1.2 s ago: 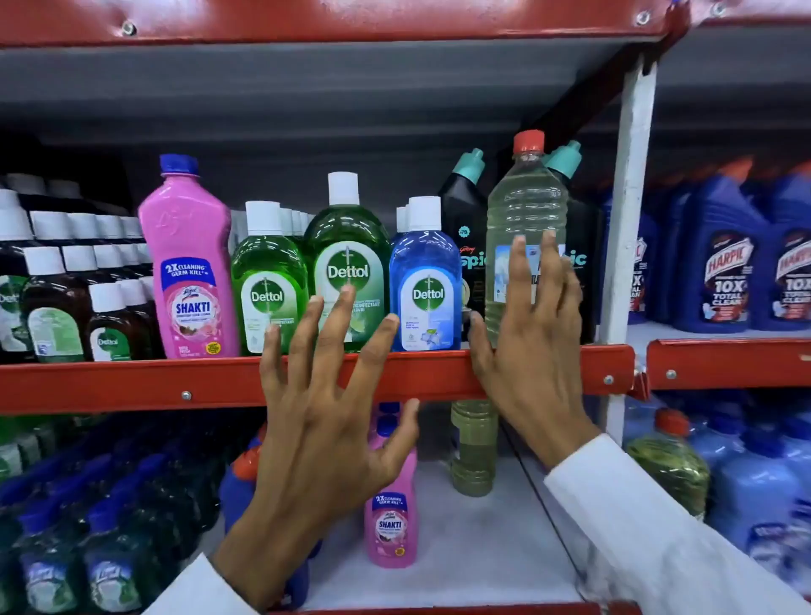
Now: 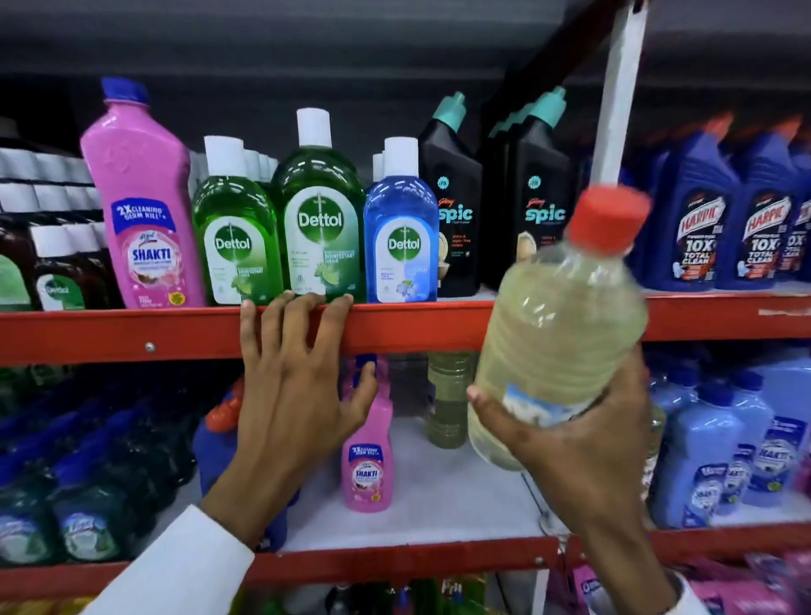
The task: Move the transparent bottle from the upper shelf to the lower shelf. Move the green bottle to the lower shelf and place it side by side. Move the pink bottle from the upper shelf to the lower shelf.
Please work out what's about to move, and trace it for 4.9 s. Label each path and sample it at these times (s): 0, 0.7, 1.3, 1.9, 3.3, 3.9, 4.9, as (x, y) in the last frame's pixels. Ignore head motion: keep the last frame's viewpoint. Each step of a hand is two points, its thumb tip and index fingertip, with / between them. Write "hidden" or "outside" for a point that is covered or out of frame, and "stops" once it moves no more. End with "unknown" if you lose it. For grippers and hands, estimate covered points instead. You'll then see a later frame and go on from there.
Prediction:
pale transparent bottle with red cap: (558, 336) (469, 418) (460, 413) (455, 404) stops
yellow-green clear bottle with red cap: (651, 446) (651, 446) (651, 446) (637, 434) (482, 450) (494, 442) (494, 442)
pink Shakti bottle with blue cap: (143, 203) (143, 203) (143, 203) (143, 203) (143, 203) (143, 203) (75, 186)
left hand: (367, 365)/(338, 302) (352, 373)/(337, 302) (384, 377)/(340, 298) (429, 373)/(397, 302) (373, 376)/(371, 300) (275, 370)/(251, 315) (183, 390)/(147, 316)
right hand: (468, 396)/(565, 311) (436, 441)/(481, 409) (432, 438)/(482, 390) (584, 475)/(669, 443) (447, 474)/(498, 433) (391, 352)/(431, 285) (60, 175)/(79, 61)

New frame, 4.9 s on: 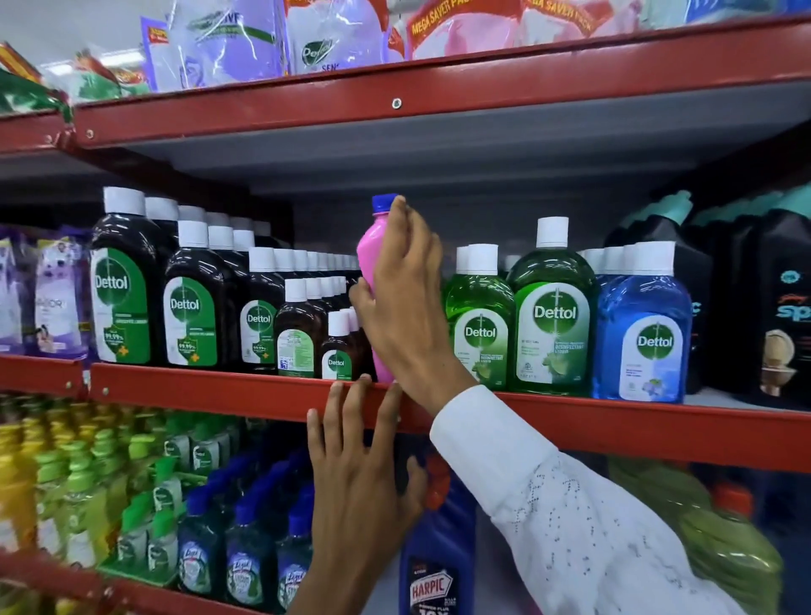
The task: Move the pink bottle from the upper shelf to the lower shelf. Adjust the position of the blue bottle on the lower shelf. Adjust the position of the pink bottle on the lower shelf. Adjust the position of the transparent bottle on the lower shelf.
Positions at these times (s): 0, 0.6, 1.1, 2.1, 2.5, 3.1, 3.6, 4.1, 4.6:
yellow-green clear bottle with red cap: (729, 560) (729, 560) (729, 560) (729, 560) (729, 560) (729, 560) (729, 560) (729, 560) (714, 592)
pink Shakti bottle with blue cap: (376, 285) (517, 426) (584, 570) (568, 579) stops
left hand: (416, 464)/(396, 391) (432, 460)/(402, 381) (436, 452)/(401, 382) outside/(406, 572) outside/(415, 586) outside outside/(536, 607) outside/(534, 597) outside
right hand: (364, 277)/(401, 198) (473, 429)/(557, 299) (545, 558)/(607, 493) outside/(469, 570) outside/(460, 589) outside outside/(584, 614) outside outside

